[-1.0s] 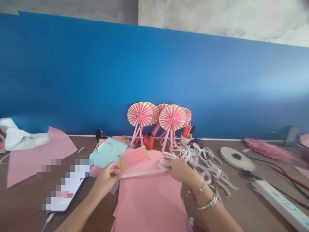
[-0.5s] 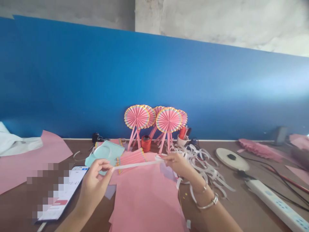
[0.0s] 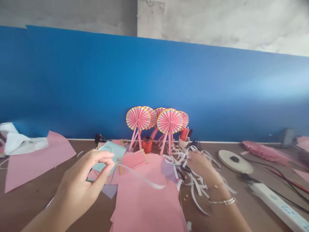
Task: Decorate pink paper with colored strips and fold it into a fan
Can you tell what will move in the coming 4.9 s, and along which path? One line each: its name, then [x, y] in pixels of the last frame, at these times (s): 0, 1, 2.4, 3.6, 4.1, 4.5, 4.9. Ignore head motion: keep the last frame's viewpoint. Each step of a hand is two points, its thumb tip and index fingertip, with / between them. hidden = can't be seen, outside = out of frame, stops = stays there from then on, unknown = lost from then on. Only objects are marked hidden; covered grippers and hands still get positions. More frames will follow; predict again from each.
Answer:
white tape strip: [139, 175] [139, 178] [141, 181] stops
left hand: [108, 164]/[110, 158] [116, 179]/[117, 174] [115, 185]/[121, 176] [115, 188]/[121, 178] [115, 186]/[121, 178] [116, 186]/[122, 180] [116, 186]/[123, 181]
right hand: [180, 155]/[174, 153] [162, 175]/[159, 175] [164, 179]/[160, 172] [165, 179]/[160, 172] [165, 179]/[160, 172] [167, 176]/[164, 171] [167, 172]/[165, 175]

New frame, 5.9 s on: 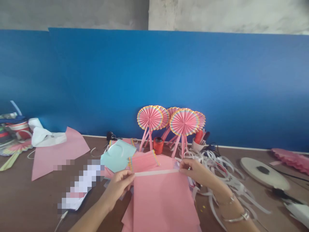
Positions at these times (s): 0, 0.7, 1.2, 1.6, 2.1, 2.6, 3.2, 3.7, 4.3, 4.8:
white tape strip: [157, 172] [162, 175] [160, 175] [165, 170] [182, 177] [163, 172] [183, 181] [183, 181] [163, 171] [226, 152]
pink paper sheet: [163, 201] [172, 205] [170, 206] [167, 202] [171, 210] [166, 207] [165, 212] [165, 212] [168, 208] [164, 207]
left hand: [136, 173]/[134, 181] [147, 172]/[146, 176] [150, 174]/[149, 178] [145, 171]/[142, 179] [152, 178]/[151, 187] [152, 179]/[148, 184] [151, 180]/[152, 186] [151, 180]/[152, 186] [150, 178]/[149, 185] [139, 179]/[141, 179]
right hand: [183, 171]/[181, 173] [169, 177]/[166, 179] [169, 175]/[164, 179] [189, 168]/[190, 173] [154, 181]/[156, 189] [160, 176]/[157, 174] [157, 179]/[154, 185] [156, 180]/[153, 185] [169, 169]/[167, 171] [234, 152]/[231, 151]

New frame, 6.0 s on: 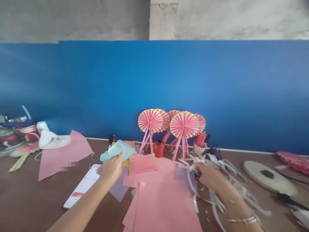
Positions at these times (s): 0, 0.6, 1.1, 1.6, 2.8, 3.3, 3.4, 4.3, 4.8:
light blue paper sheet: [117, 151] [118, 139] [127, 152] [149, 193] [174, 174] [162, 153] [154, 154] [139, 150] [139, 150]
black-handled scissors: [194, 172] [196, 172] [195, 163] [196, 161] [196, 158] [188, 158] [183, 158] [161, 173] [161, 173]
left hand: [117, 163]/[122, 160] [110, 144]/[115, 137] [117, 144]/[121, 135] [140, 155]/[146, 148] [165, 136]/[162, 129] [153, 156]/[156, 153] [149, 155]/[149, 154] [134, 148]/[133, 149] [134, 148]/[134, 149]
right hand: [206, 179]/[197, 174] [196, 171]/[189, 162] [189, 169]/[187, 165] [200, 163]/[191, 166] [189, 160]/[191, 152] [180, 157]/[186, 153] [175, 159]/[181, 155] [156, 179]/[157, 175] [156, 178]/[157, 175]

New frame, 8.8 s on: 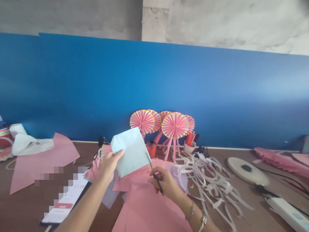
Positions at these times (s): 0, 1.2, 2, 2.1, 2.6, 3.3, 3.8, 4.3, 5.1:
light blue paper sheet: [131, 151] [137, 156] [139, 158] [139, 159] [140, 160] [142, 162] [143, 164] [143, 164] [144, 168]
black-handled scissors: [153, 171] [156, 171] [157, 171] [157, 171] [158, 171] [159, 171] [160, 172] stops
left hand: [125, 150]/[125, 151] [131, 153]/[130, 155] [133, 155]/[133, 157] [134, 156]/[134, 158] [135, 156]/[134, 159] [136, 158]/[136, 160] [138, 159]/[137, 160] [138, 159]/[138, 159] [139, 163]/[139, 165]
right hand: [148, 180]/[151, 177] [148, 178]/[151, 176] [148, 177]/[152, 175] [149, 177]/[152, 174] [154, 178]/[152, 171] [156, 178]/[154, 164] [158, 176]/[158, 159] [159, 177]/[158, 160] [159, 173]/[159, 157]

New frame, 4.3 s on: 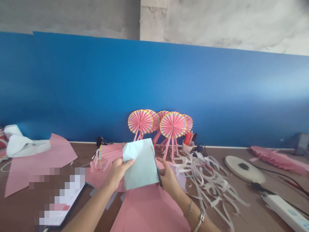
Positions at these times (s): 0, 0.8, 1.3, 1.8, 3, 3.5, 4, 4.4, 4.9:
light blue paper sheet: [141, 164] [142, 167] [143, 167] [144, 169] [117, 165] [109, 170] stops
black-handled scissors: [158, 171] [160, 171] [160, 170] [160, 171] [175, 169] [188, 175] [189, 177] [190, 181] [190, 181]
left hand: [136, 159]/[136, 159] [137, 163]/[137, 165] [138, 163]/[138, 164] [139, 164]/[139, 166] [119, 158]/[117, 153] [126, 177]/[132, 167] [151, 227]/[158, 223] [154, 229]/[160, 224] outside/[163, 227]
right hand: [157, 177]/[156, 160] [157, 173]/[157, 157] [158, 174]/[157, 158] [159, 173]/[158, 158] [172, 175]/[172, 172] [196, 188]/[189, 178] [195, 188]/[193, 180] [182, 172]/[184, 178] [166, 173]/[165, 174]

